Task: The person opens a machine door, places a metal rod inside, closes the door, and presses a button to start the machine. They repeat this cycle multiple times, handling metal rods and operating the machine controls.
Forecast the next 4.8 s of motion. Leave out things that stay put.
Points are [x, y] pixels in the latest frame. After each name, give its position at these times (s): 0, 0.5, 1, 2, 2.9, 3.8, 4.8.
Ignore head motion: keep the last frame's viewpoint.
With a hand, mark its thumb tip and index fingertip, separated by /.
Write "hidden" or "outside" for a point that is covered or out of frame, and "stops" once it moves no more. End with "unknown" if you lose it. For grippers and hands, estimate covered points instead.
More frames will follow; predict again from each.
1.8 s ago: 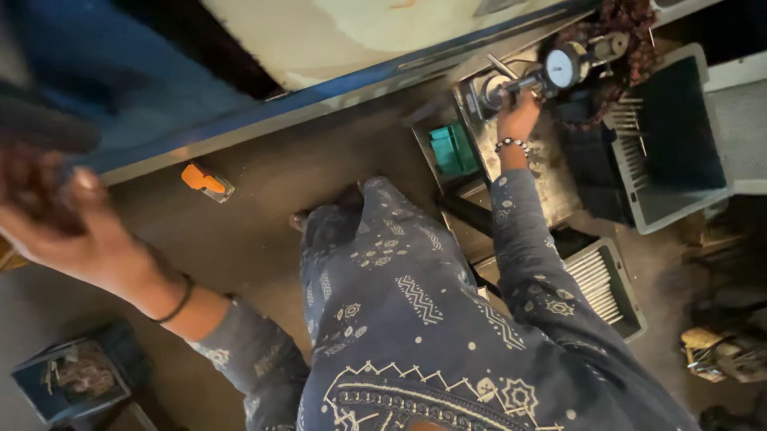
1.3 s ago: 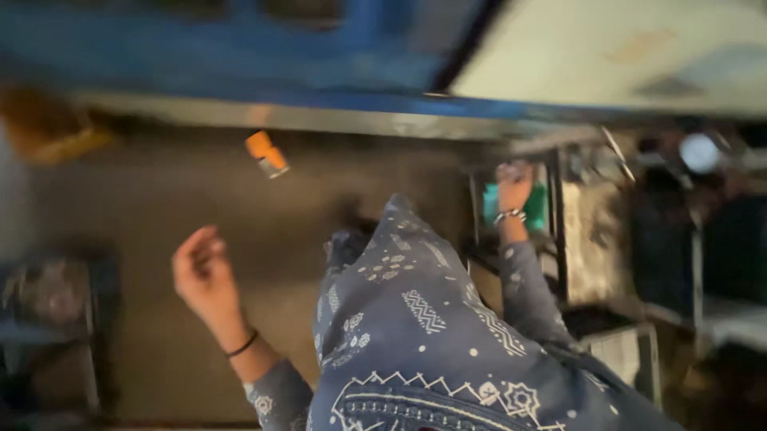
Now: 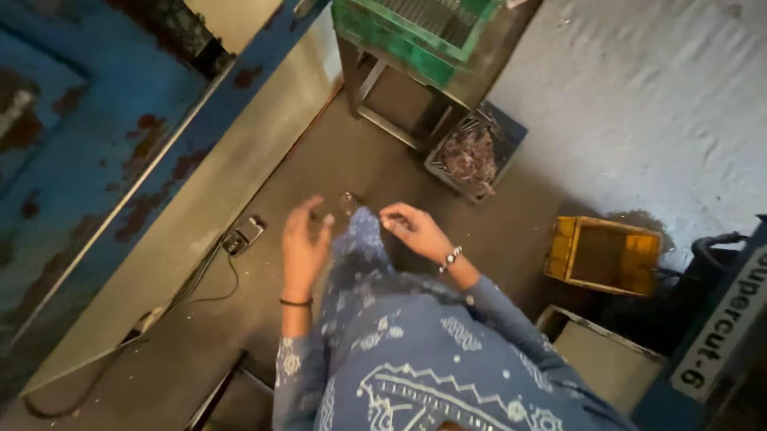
blue sliding machine door with steel handle: [84, 132] [84, 132] [58, 187] outside outside outside outside
plain steel rod: hidden hidden outside outside [30, 68] hidden outside
left hand: [330, 219]/[318, 200] [52, 60]/[1, 87] outside/[25, 163] outside outside outside outside
right hand: [387, 221]/[384, 212] outside outside outside outside/[15, 50] outside outside

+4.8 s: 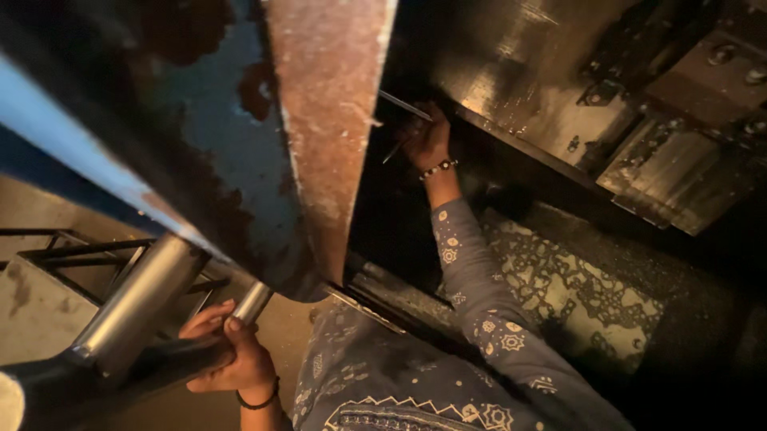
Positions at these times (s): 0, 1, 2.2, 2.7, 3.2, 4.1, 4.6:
blue sliding machine door with steel handle: [168, 132] [155, 187] hidden hidden [312, 262] [403, 294] [403, 294]
shiny steel rod: [405, 105] hidden outside outside outside outside outside
right hand: [431, 101]/[419, 108] [379, 153]/[423, 114] outside outside outside outside outside

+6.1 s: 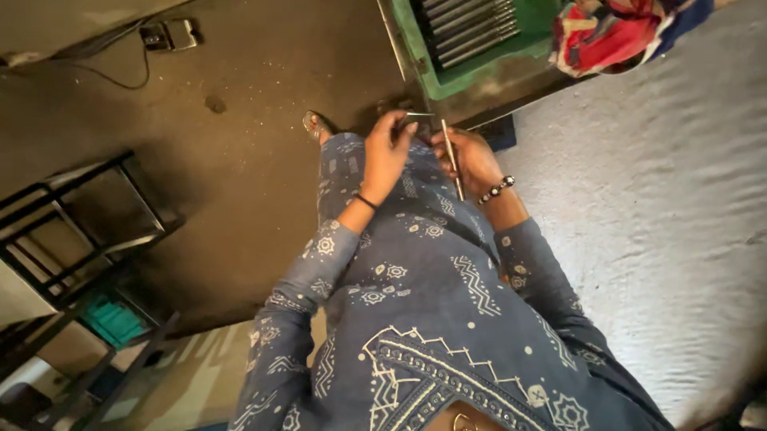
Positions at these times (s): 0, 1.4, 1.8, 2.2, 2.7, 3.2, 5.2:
shiny steel rod: [452, 159] [508, 22] [503, 32] hidden hidden hidden hidden
small flat metal gauge: [413, 117] [451, 104] hidden hidden hidden hidden hidden
left hand: [414, 122]/[407, 109] [462, 104]/[463, 75] [324, 131]/[328, 125] [211, 206]/[218, 198] [176, 286]/[170, 280] outside outside
right hand: [446, 124]/[431, 136] outside outside outside [148, 290]/[144, 280] [38, 370]/[43, 363] outside

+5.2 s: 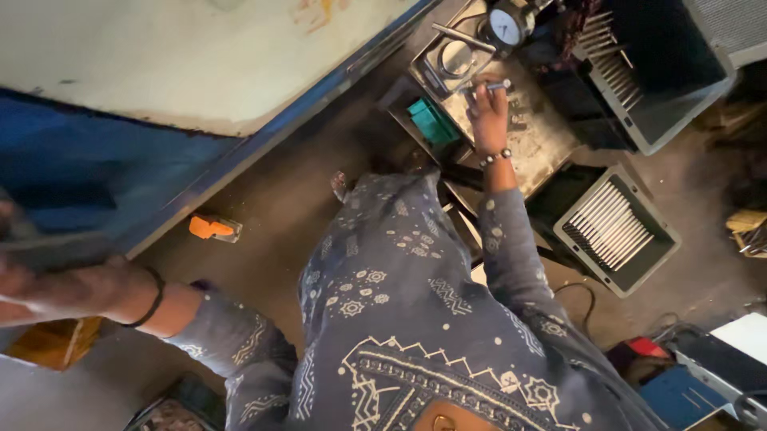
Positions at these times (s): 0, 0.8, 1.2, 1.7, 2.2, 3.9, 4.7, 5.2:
machined steel rod: [491, 87] [476, 51] [475, 43] [479, 38] [482, 47] [473, 45] [557, 212] [538, 149]
left hand: [29, 261]/outside [50, 238]/outside [43, 237]/outside [46, 231]/outside [37, 226]/outside [35, 224]/outside [496, 139]/[503, 107] [505, 126]/[505, 110]
right hand: [479, 79]/[480, 70] [458, 46]/[471, 32] [459, 42]/[467, 28] [463, 36]/[472, 19] [463, 49]/[478, 27] [454, 44]/[466, 30] [572, 197]/[572, 195] [538, 146]/[529, 153]

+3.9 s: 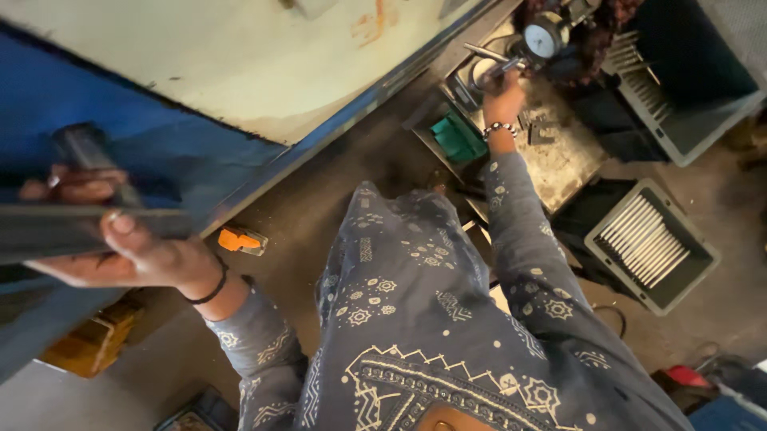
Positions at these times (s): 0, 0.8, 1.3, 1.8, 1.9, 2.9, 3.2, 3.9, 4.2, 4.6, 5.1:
machined steel rod: [505, 67] [589, 230] [569, 167] [571, 169] [573, 169] [600, 174] [586, 171] [563, 167] [554, 172] [554, 169] [581, 177]
dark slotted snap gauge: [543, 135] [543, 135] [553, 144] [593, 150] [597, 148] [596, 136] [608, 130] stops
notched metal snap gauge: [535, 122] [535, 122] [535, 122] [535, 122] [535, 122] [535, 122] [534, 125] [559, 140] [579, 151] [587, 150] [559, 137]
left hand: [111, 222]/[9, 244] [525, 157]/[533, 126] [535, 145]/[535, 129] [564, 147]/[567, 157] [566, 149]/[569, 158] [546, 142]/[545, 143] [522, 147]/[526, 121] [542, 140]/[541, 140] [567, 135]/[572, 146] [580, 133]/[577, 148] [559, 117]/[557, 130]
right hand: [486, 66]/[498, 54] [605, 215]/[605, 213] [569, 164]/[559, 171] [577, 168]/[563, 176] [579, 168]/[564, 176] [581, 172]/[580, 185] [589, 172]/[573, 184] [564, 170]/[560, 167] [556, 175]/[547, 176] [556, 170]/[548, 176] [566, 168]/[570, 179]

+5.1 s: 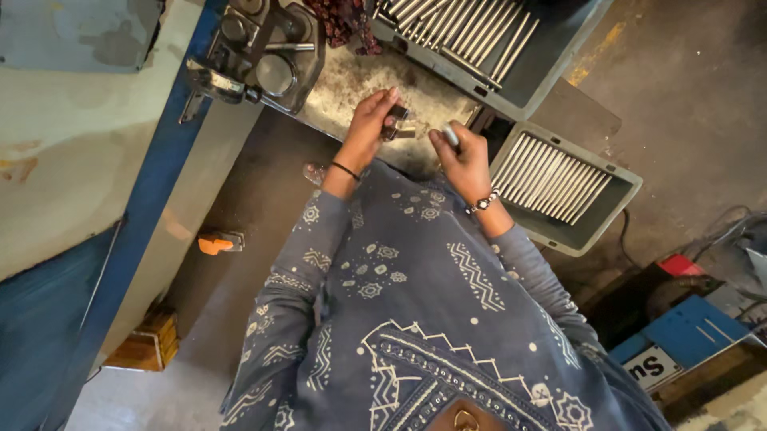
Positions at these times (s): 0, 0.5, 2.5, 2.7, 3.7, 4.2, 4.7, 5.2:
machined steel rod: [453, 141] [417, 134] [572, 175] hidden hidden hidden hidden hidden
steel rod: hidden hidden outside outside outside outside outside [487, 18]
notched metal snap gauge: [397, 116] [413, 128] [380, 93] stops
maroon patterned cloth: [345, 24] [345, 24] [367, 11] [331, 23] outside outside stops
left hand: [402, 81]/[409, 95] [418, 91]/[420, 104] outside [306, 65]/[298, 53] [324, 62]/[294, 35] outside [387, 60]/[356, 20] [294, 141]/[295, 125]
right hand: [432, 136]/[442, 146] [417, 143]/[424, 136] [564, 145]/[584, 144] [565, 148]/[585, 143] [609, 81]/[637, 68] outside outside [493, 1]/outside

